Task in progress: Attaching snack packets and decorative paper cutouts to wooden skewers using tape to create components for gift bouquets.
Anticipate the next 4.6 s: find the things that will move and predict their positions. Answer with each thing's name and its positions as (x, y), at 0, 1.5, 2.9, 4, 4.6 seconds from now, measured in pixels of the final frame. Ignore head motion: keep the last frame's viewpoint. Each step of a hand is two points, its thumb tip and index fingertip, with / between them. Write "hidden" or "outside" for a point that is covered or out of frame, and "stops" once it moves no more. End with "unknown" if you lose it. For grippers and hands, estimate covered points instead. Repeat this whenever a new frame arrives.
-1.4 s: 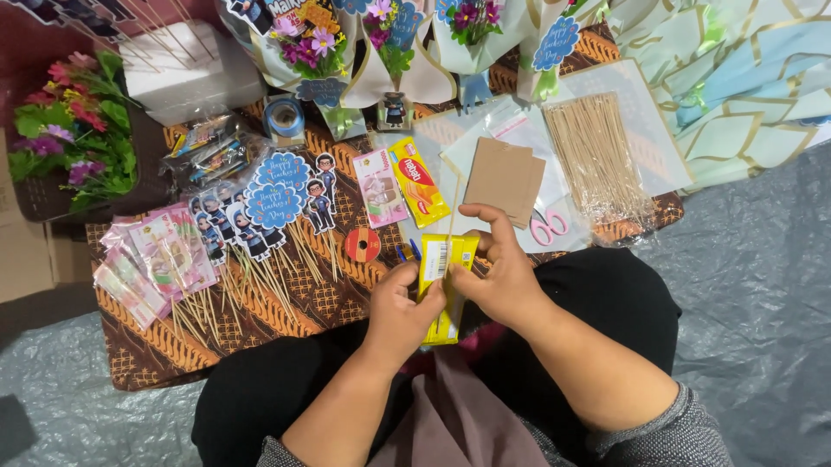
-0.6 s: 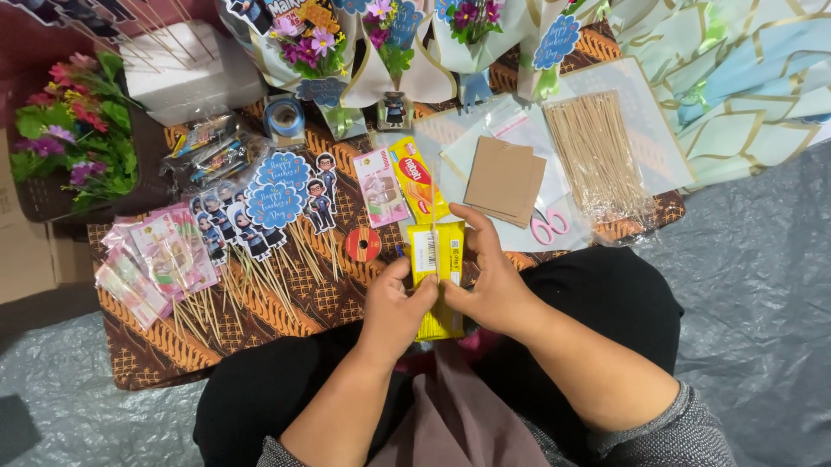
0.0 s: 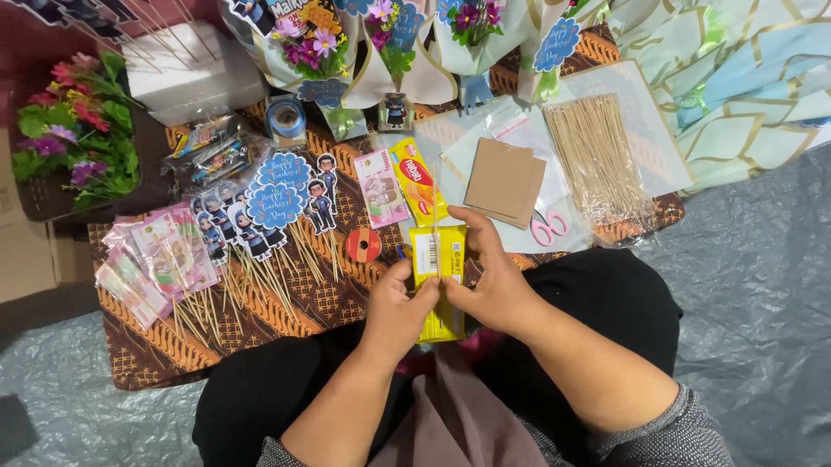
yellow snack packet with wooden skewer: (439, 283) (436, 281) (434, 277) (425, 255) (426, 251)
left hand: (437, 284)/(435, 263) (434, 278)/(433, 261) (432, 285)/(430, 261) (435, 271)/(422, 246) (440, 289)/(426, 255)
right hand: (445, 284)/(447, 210) (440, 284)/(446, 206) (443, 286)/(443, 214) (441, 274)/(442, 221) (439, 285)/(432, 246)

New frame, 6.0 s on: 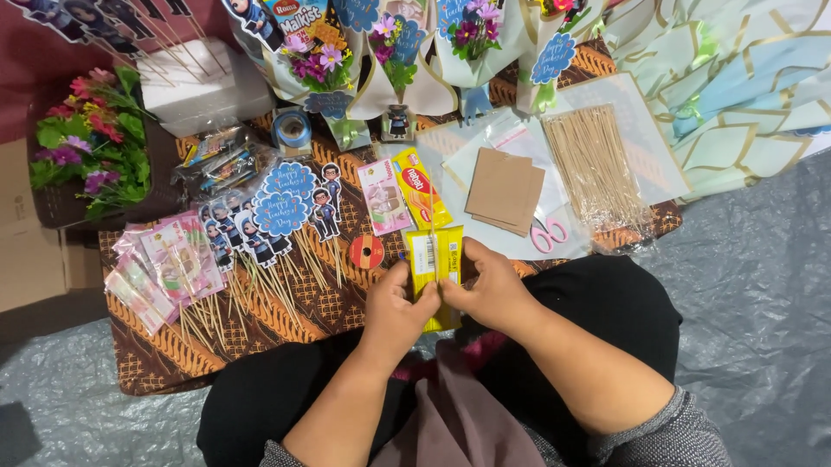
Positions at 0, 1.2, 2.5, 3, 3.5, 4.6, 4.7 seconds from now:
yellow snack packet with wooden skewer: (435, 278) (431, 253) (415, 228) (419, 227) (421, 226) (403, 226) (403, 226)
left hand: (434, 287)/(434, 272) (362, 259)/(360, 215) (410, 240)/(413, 229) (414, 239)/(417, 231) (418, 238)/(419, 230) (404, 241)/(402, 230) (404, 242)/(401, 230)
right hand: (442, 284)/(440, 260) (470, 234)/(475, 236) (438, 284)/(439, 268) (446, 285)/(442, 282) (454, 289)/(448, 285) (480, 250)/(476, 246) (481, 251)/(474, 247)

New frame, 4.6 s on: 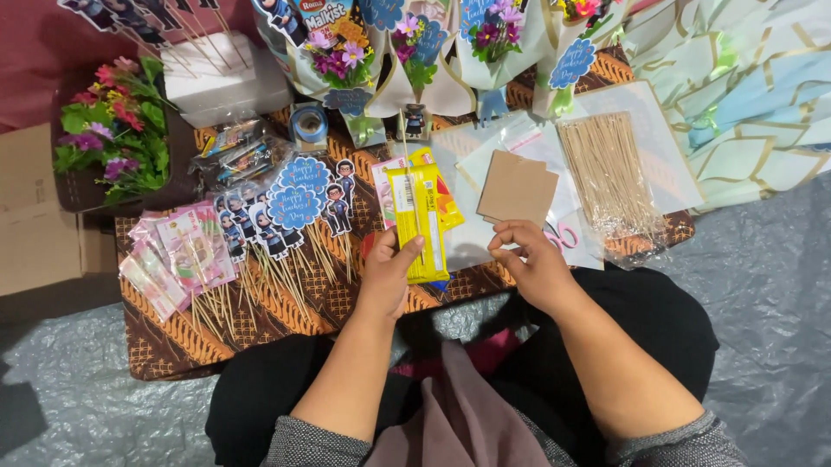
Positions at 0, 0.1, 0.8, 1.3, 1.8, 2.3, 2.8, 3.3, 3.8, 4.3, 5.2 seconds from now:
yellow snack packet with wooden skewer: (418, 224) (419, 224) (448, 235) (450, 236) (451, 236) (450, 233) (451, 240) (446, 238) (416, 230) (407, 210) (430, 218)
left hand: (420, 239)/(417, 228) (419, 240)/(416, 228) (445, 267)/(439, 236) (445, 270)/(441, 238) (449, 276)/(441, 239) (454, 275)/(444, 237) (449, 269)/(442, 239) (444, 271)/(436, 250) (428, 265)/(413, 236) (430, 239)/(409, 212) (446, 254)/(431, 226)
right hand: (496, 251)/(491, 246) (497, 252)/(489, 247) (464, 275)/(454, 252) (463, 272)/(458, 250) (465, 271)/(458, 250) (461, 271)/(457, 246) (466, 268)/(474, 235) (463, 264)/(483, 230) (440, 278)/(459, 224) (436, 298)/(446, 278) (457, 298)/(453, 292)

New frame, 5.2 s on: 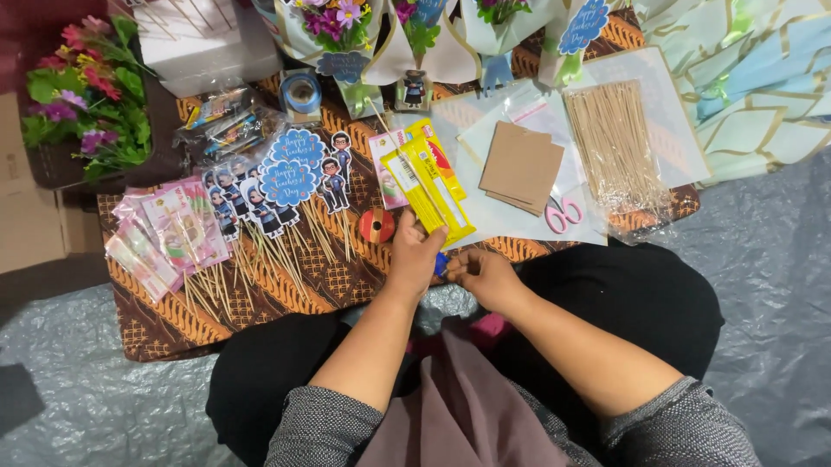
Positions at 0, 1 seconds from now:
right hand: (455, 276)/(451, 270) (496, 251)/(487, 245)

